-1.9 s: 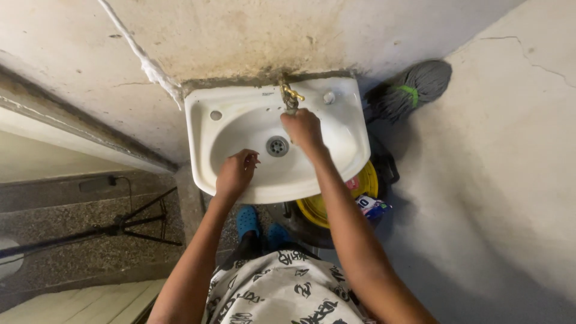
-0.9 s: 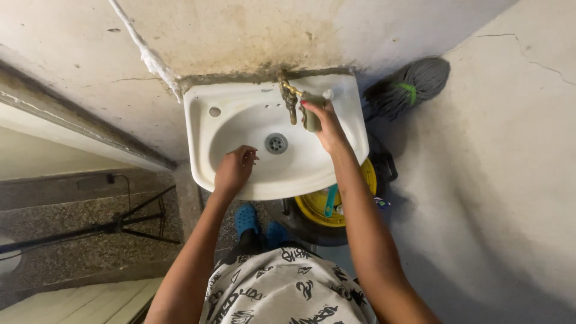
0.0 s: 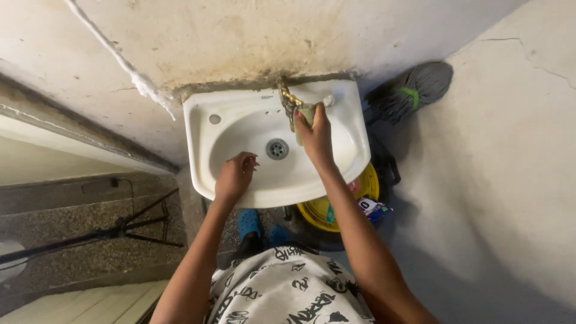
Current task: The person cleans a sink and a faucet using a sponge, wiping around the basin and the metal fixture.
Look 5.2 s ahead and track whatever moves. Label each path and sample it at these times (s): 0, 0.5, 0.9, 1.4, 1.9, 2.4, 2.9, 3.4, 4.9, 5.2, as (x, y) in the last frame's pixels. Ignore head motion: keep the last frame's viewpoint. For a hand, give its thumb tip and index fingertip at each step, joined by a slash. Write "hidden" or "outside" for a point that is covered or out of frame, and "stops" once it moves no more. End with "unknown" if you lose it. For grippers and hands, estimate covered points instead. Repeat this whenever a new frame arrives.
green scouring sponge: (305, 119) (308, 113) (308, 116) (313, 105) (306, 93) (294, 96) (312, 151) (270, 148) (280, 144) (278, 146)
left hand: (252, 161)/(254, 158) (253, 164)/(255, 160) (253, 162)/(255, 160) (253, 160)/(256, 158) (253, 159)/(255, 156) (254, 161)/(255, 157) (259, 159)/(260, 156) (252, 137)/(261, 135) (260, 138)/(272, 133) (274, 133)/(275, 128)
right hand: (297, 115)/(307, 107) (299, 109)/(308, 107) (298, 113)/(307, 111) (302, 107)/(308, 103) (300, 102)/(295, 94) (302, 97)/(289, 89) (306, 150)/(308, 139) (296, 138)/(296, 129) (275, 150)/(288, 133) (282, 138)/(285, 131)

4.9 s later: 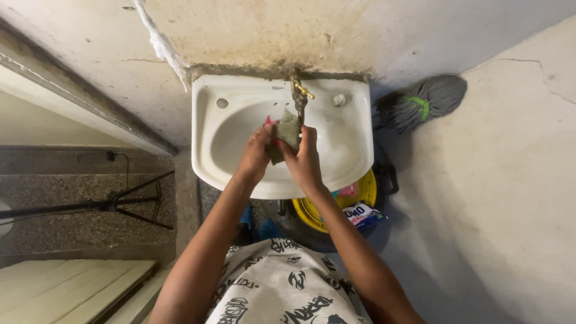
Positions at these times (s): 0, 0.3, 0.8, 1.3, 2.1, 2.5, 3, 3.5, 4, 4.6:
green scouring sponge: (285, 136) (283, 138) (292, 129) (289, 124) (288, 127) (286, 127) (286, 131) (293, 130) (308, 129) (302, 118)
left hand: (266, 127)/(278, 124) (281, 124)/(283, 118) (289, 102)/(289, 112) (287, 99)/(289, 106) (294, 96)/(290, 104) (294, 98)/(290, 104) (293, 104)/(291, 107) (296, 101)/(294, 103) (302, 103)/(299, 109) (286, 129)/(291, 121)
right hand: (281, 142)/(295, 125) (289, 130)/(292, 123) (297, 106)/(299, 116) (296, 108)/(296, 119) (297, 113)/(298, 127) (295, 113)/(296, 129) (297, 114)/(296, 128) (301, 113)/(303, 127) (312, 113)/(314, 121) (286, 119)/(304, 105)

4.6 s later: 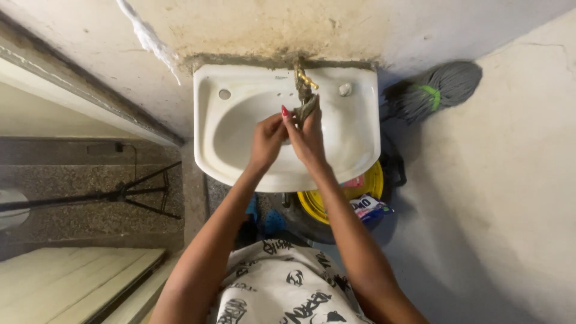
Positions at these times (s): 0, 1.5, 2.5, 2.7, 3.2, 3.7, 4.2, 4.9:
green scouring sponge: (304, 112) (304, 109) (308, 88) (305, 90) (304, 91) (291, 76) (310, 55) (289, 127)
left hand: (289, 122)/(294, 115) (254, 132)/(259, 131) (252, 127)/(257, 125) (253, 129)/(257, 127) stops
right hand: (288, 112)/(307, 98) (290, 94)/(294, 103) (298, 89)/(303, 74) (300, 90)/(310, 71) (299, 95)/(304, 76) (294, 75)/(300, 54) (296, 37)/(298, 60) (291, 110)/(290, 111)

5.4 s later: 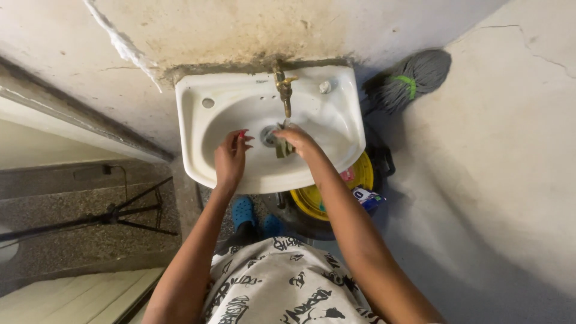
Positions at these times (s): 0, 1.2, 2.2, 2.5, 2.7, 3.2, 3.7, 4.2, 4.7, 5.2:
left hand: (242, 137)/(245, 132) (269, 98)/(283, 97) (269, 111)/(288, 107) (279, 117)/(289, 109) (284, 114)/(292, 106) (271, 117)/(280, 110) (276, 88)/(293, 92) (277, 79)/(296, 81) (275, 78)/(290, 83) (278, 73)/(293, 81)
right hand: (272, 132)/(279, 130) (323, 68)/(312, 68) (296, 120)/(286, 114) (315, 103)/(306, 100) (307, 83)/(295, 82) (294, 115)/(284, 115) (311, 78)/(299, 75) (311, 113)/(305, 112) (313, 96)/(308, 91) (313, 100)/(300, 104)

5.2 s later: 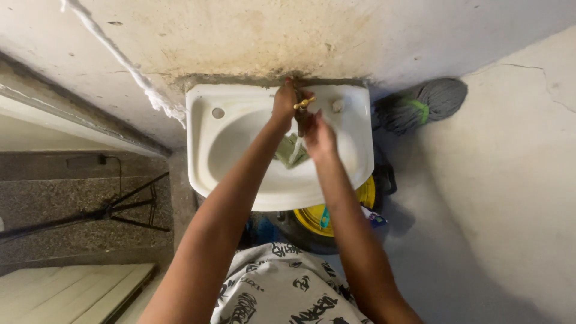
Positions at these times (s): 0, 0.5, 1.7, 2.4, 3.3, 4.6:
green scouring sponge: (292, 151) (292, 151) (292, 151) (292, 151) (280, 150) (280, 142)
left hand: (288, 80)/(302, 89) (298, 93)/(300, 85) (282, 96)/(284, 91) (296, 98)/(302, 97) (262, 120)/(265, 117) (262, 134)/(246, 128)
right hand: (320, 110)/(307, 112) (311, 128)/(309, 127) (296, 134)/(292, 131) (331, 92)/(317, 84) (279, 150)/(296, 139) (288, 137)/(285, 133)

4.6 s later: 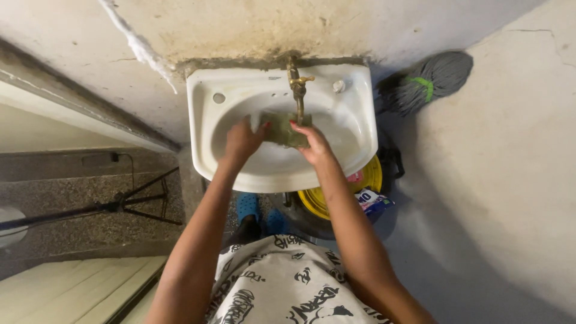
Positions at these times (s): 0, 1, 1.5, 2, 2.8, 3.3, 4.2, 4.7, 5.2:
green scouring sponge: (285, 129) (321, 136) (307, 133) (294, 138) (245, 158) (329, 149) (254, 161) (259, 160) (255, 163)
left hand: (267, 123)/(251, 118) (242, 135)/(246, 126) (243, 136)/(246, 126) (238, 140)/(242, 132) (238, 133)/(243, 121) (226, 130)/(229, 122) (215, 135)/(217, 124) (234, 146)/(237, 138) (231, 143)/(234, 135)
right hand: (294, 124)/(291, 121) (286, 163)/(290, 151) (287, 159)/(287, 142) (260, 154)/(271, 142) (231, 173)/(231, 160) (344, 174)/(322, 154) (262, 180)/(246, 162) (249, 180)/(245, 155) (253, 186)/(246, 163)

